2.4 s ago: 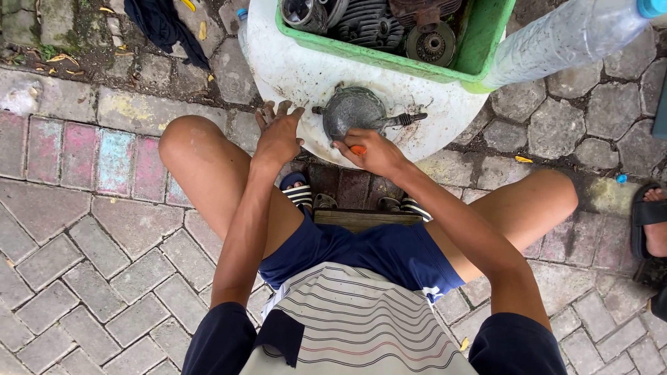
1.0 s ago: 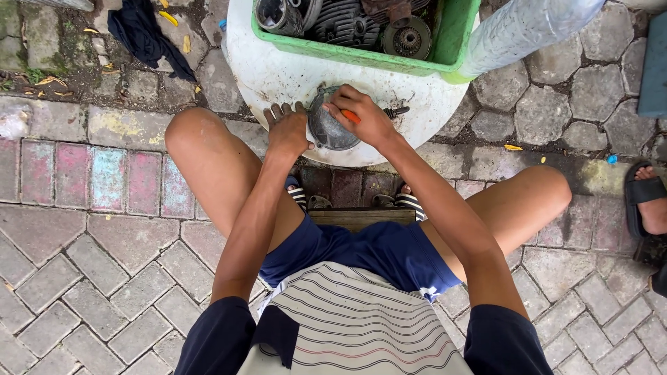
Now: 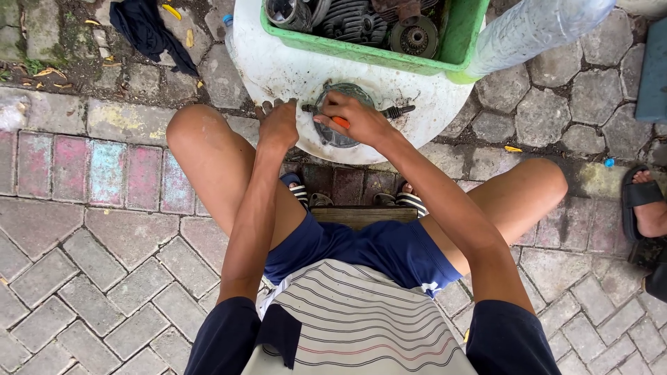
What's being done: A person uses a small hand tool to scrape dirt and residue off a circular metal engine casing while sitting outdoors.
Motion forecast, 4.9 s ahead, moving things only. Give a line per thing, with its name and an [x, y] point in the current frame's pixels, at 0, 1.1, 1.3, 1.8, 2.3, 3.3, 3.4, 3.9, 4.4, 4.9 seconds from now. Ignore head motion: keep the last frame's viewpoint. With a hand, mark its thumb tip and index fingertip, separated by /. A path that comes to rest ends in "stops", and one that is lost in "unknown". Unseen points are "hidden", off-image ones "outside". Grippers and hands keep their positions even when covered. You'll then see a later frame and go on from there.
round gray metal engine casing: [344, 114] [353, 115] [357, 117] [353, 116] [352, 118] [349, 110] [350, 110] [375, 114] [384, 105] [382, 94]
small brush with orange-tipped handle: [333, 119] [389, 132] [418, 105] [416, 118] [401, 131] [425, 105] [429, 104] [444, 88] [458, 75] [414, 123]
left hand: [286, 129]/[292, 105] [335, 141]/[327, 106] [342, 141]/[324, 114] [392, 135]/[389, 137] [386, 129]/[392, 140] [359, 146]/[371, 152] [359, 146]/[371, 148] [364, 153]/[361, 159] [357, 139]/[341, 139] [356, 128]/[344, 121]
right hand: [317, 115]/[330, 126] [372, 122]/[377, 130] [402, 95]/[399, 106] [408, 115]/[409, 113] [411, 136]/[410, 137] [420, 114]/[418, 119] [424, 114]/[418, 116] [427, 81]/[419, 82] [438, 77]/[431, 61] [403, 122]/[390, 113]

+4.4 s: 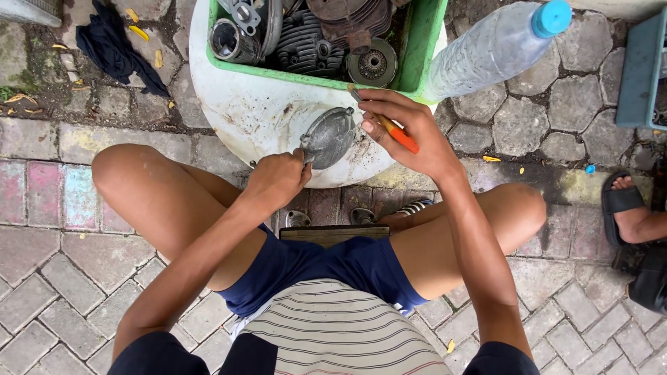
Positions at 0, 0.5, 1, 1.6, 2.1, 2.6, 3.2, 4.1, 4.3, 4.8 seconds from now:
small brush with orange-tipped handle: [384, 121] [354, 161] [357, 148] [349, 150] [363, 149] [353, 158] [358, 152] [360, 140] [358, 130] [355, 153]
left hand: [310, 170]/[296, 168] [307, 160]/[296, 151] [315, 163]/[301, 153] [313, 162]/[302, 154] [314, 163]/[302, 155] [310, 162]/[299, 153] [309, 160]/[298, 150] [297, 166]/[292, 149] [305, 162]/[294, 150] [304, 156]/[292, 151]
right hand: [364, 123]/[355, 107] [342, 161]/[331, 150] [348, 145]/[338, 143] [345, 139]/[332, 147] [357, 128]/[344, 137] [351, 140]/[335, 159] [356, 133]/[339, 153] [358, 125]/[343, 143] [351, 122]/[341, 136] [342, 135]/[336, 148]

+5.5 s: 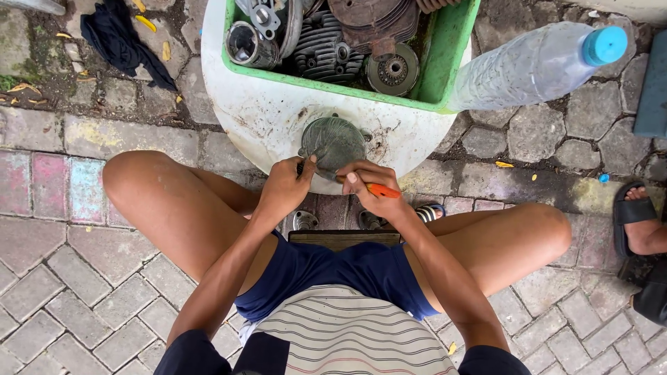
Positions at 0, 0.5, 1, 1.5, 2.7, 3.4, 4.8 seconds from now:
round gray metal engine casing: [333, 147] [339, 144] [338, 144] [339, 144] stops
small brush with orange-tipped handle: [360, 184] [353, 195] [358, 186] [365, 177] [369, 178] [386, 156] [383, 178]
left hand: [310, 158]/[310, 171] [313, 155]/[318, 175] [314, 158]/[318, 174] [316, 159]/[317, 173] [318, 154]/[319, 169] [324, 157]/[315, 153] [324, 159]/[314, 153]
right hand: [350, 171]/[344, 191] [342, 188]/[343, 193] [347, 182]/[349, 191] [352, 171]/[355, 185] [354, 166]/[359, 185] [393, 138]/[372, 152] [383, 161]/[365, 179]

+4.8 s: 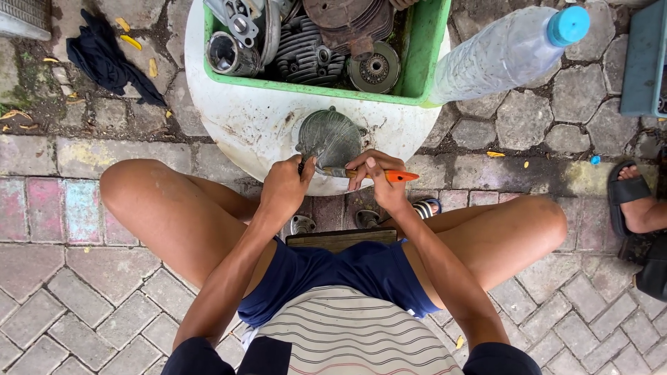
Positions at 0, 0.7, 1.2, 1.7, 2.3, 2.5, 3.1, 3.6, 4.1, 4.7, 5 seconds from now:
small brush with orange-tipped handle: [370, 174] [374, 178] [382, 179] [373, 191] [375, 196] [391, 174] [394, 157] [382, 150] [356, 160] stops
left hand: [312, 161]/[302, 155] [311, 160]/[301, 158] [306, 162]/[301, 169] [303, 162]/[301, 171] [304, 161]/[305, 176] [305, 160]/[306, 179] [308, 163]/[299, 166] [316, 167]/[303, 158] stops
right hand: [369, 157]/[354, 177] [365, 160]/[358, 171] [381, 161]/[365, 178] [369, 180]/[360, 193] [375, 187]/[361, 196] [393, 161]/[380, 176] [391, 145]/[377, 154] [376, 138]/[361, 148] [344, 149]/[339, 161] [338, 145]/[340, 145] [334, 152]/[338, 151]

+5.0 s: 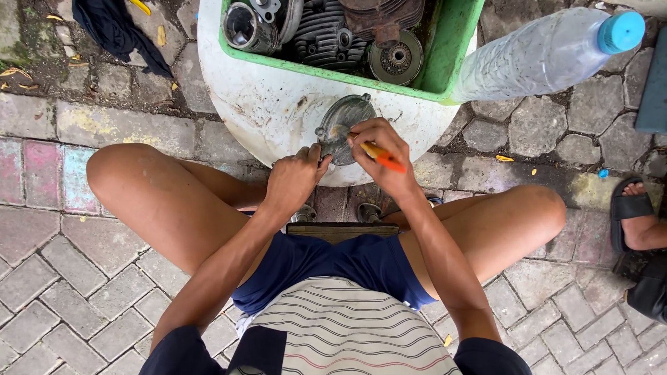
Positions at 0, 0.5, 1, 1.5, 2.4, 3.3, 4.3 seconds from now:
small brush with orange-tipped handle: [371, 150] [370, 141] [393, 128] [381, 145] [371, 162] [404, 139] [395, 155]
right hand: [350, 144]/[355, 143] [356, 131]/[357, 132] [373, 118]/[383, 120] [364, 132]/[373, 134] [353, 150]/[356, 152] [389, 123]/[397, 124] [376, 142]/[382, 142]

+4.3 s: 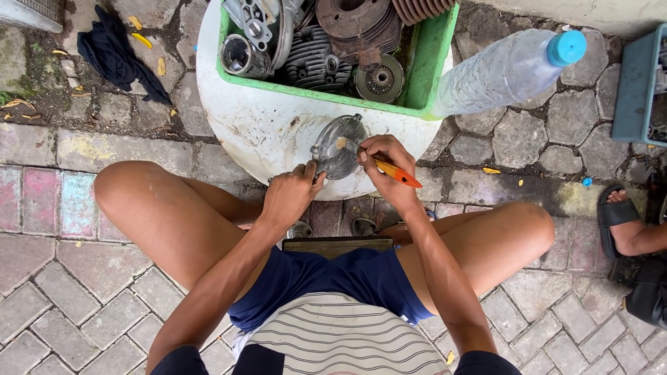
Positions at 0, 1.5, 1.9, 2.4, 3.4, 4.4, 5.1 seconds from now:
small brush with orange-tipped handle: [381, 166] [377, 165] [380, 161] [378, 162] [389, 144] [378, 159] [375, 162]
right hand: [363, 154]/[369, 154] [360, 152]/[355, 158] [362, 147]/[353, 157] [360, 145]/[350, 153] [375, 125]/[366, 130] [357, 146]/[351, 152] [362, 144]/[357, 154]

